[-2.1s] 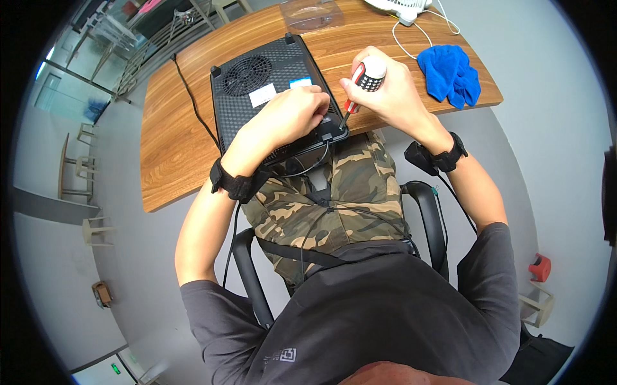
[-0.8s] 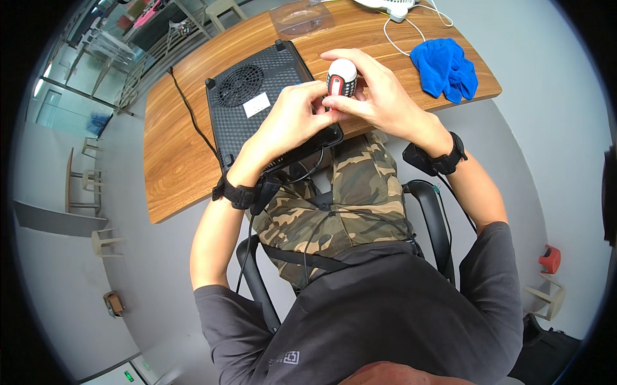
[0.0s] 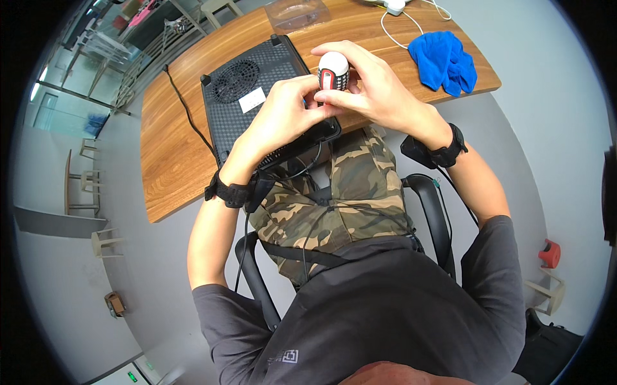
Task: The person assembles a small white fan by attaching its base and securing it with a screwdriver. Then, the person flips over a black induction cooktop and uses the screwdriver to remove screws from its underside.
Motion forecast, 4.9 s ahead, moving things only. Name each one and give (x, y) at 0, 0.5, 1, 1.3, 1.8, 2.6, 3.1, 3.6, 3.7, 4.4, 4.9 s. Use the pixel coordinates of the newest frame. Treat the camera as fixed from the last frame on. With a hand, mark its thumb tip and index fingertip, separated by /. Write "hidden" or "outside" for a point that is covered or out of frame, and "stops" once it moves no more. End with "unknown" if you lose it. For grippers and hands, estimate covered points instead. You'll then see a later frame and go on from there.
red, white and black screwdriver: (331, 81) (332, 82) (328, 83) (329, 83) (333, 80) (337, 63) (339, 52) (387, 62) (394, 63) (397, 64) (291, 78)
small dark screw: hidden hidden hidden hidden hidden hidden (323, 105) hidden hidden hidden (309, 95)
left hand: (335, 109)/(326, 98) (339, 110)/(327, 97) (333, 113)/(317, 101) (338, 115)/(328, 98) (337, 112)/(323, 97) (328, 123)/(325, 98) (323, 111)/(318, 106) (331, 82)/(330, 78) (343, 81)/(341, 78) (354, 84)/(350, 77) (254, 125)/(253, 120)
right hand: (319, 100)/(314, 51) (321, 100)/(316, 54) (327, 100)/(318, 62) (327, 101)/(325, 61) (324, 100)/(324, 62) (328, 73)/(328, 38) (329, 61)/(335, 32) (373, 58)/(385, 47) (380, 62)/(392, 51) (383, 65)/(394, 51) (271, 95)/(276, 66)

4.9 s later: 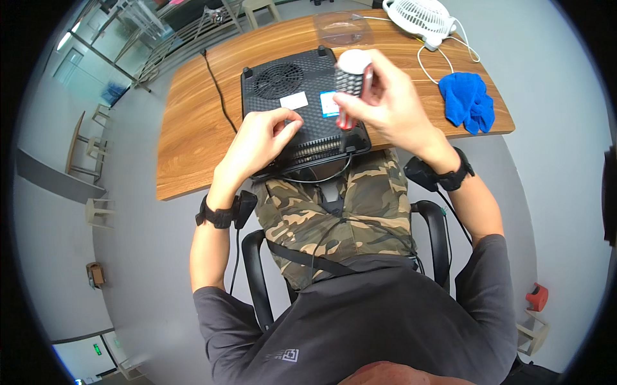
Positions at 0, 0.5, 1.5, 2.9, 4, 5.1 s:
red, white and black screwdriver: (350, 90) (232, 142) (232, 141) (219, 141) (225, 139) (225, 143)
left hand: (295, 126)/(293, 122) (239, 163)/(239, 149) (240, 157)/(233, 149) (239, 154)/(228, 144) (238, 155)/(229, 143) (236, 159)/(228, 148)
right hand: (330, 101)/(337, 77) (225, 165)/(221, 134) (227, 160)/(222, 133) (208, 150)/(210, 129) (218, 145)/(221, 127) (216, 148)/(219, 133)

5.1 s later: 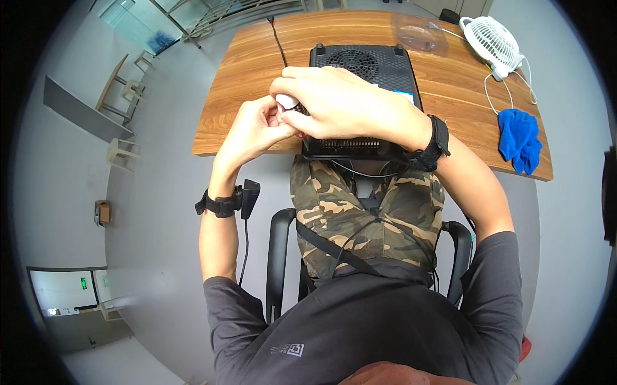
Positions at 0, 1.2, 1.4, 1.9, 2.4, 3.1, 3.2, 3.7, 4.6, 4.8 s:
right hand: (284, 113)/(289, 99) (281, 117)/(284, 95) (280, 112)/(281, 91) (282, 108)/(281, 87) (281, 108)/(281, 87) (284, 106)/(277, 81) (286, 108)/(275, 83) (287, 105)/(272, 77) (282, 116)/(279, 81) (284, 110)/(283, 84)

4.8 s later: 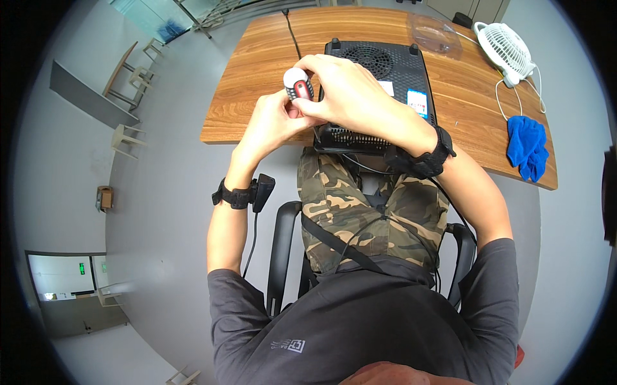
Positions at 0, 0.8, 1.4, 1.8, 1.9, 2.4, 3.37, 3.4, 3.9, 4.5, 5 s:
left hand: (317, 116)/(300, 110) (314, 122)/(299, 118) (316, 128)/(297, 123) (306, 134)/(306, 127) (306, 133)/(306, 127) (307, 137)/(305, 130) (307, 145)/(304, 138) (307, 146)/(303, 139) (314, 147)/(307, 141) stops
right hand: (299, 99)/(300, 74) (298, 106)/(305, 79) (296, 108)/(309, 84) (298, 112)/(309, 85) (298, 112)/(309, 85) (300, 113)/(313, 88) stops

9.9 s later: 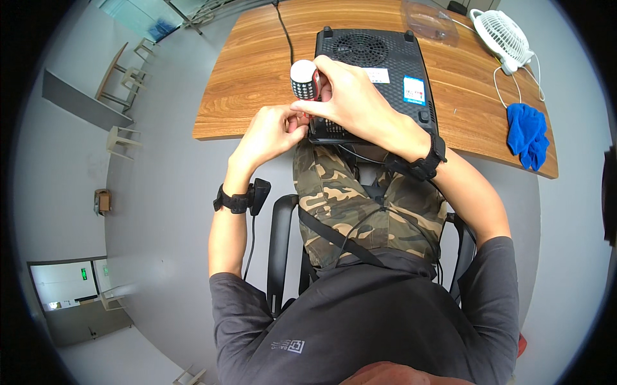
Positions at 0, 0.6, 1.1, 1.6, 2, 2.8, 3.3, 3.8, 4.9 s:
red, white and black screwdriver: (306, 89) (297, 89) (303, 86) (294, 101) (305, 93) (312, 91) (309, 95) (314, 97) (316, 90)
left hand: (303, 129)/(301, 124) (304, 120)/(301, 114) (303, 135)/(303, 132) (304, 136)/(299, 134) (309, 136)/(304, 134) (310, 135)/(306, 130) (313, 135)/(306, 130) (313, 134)/(306, 133) (309, 131)/(313, 134)
right hand: (297, 107)/(317, 82) (290, 105)/(307, 79) (294, 106)/(313, 78) (289, 121)/(302, 89) (296, 113)/(315, 86) (301, 110)/(325, 85) (299, 113)/(321, 85) (303, 115)/(323, 87) (303, 108)/(325, 82)

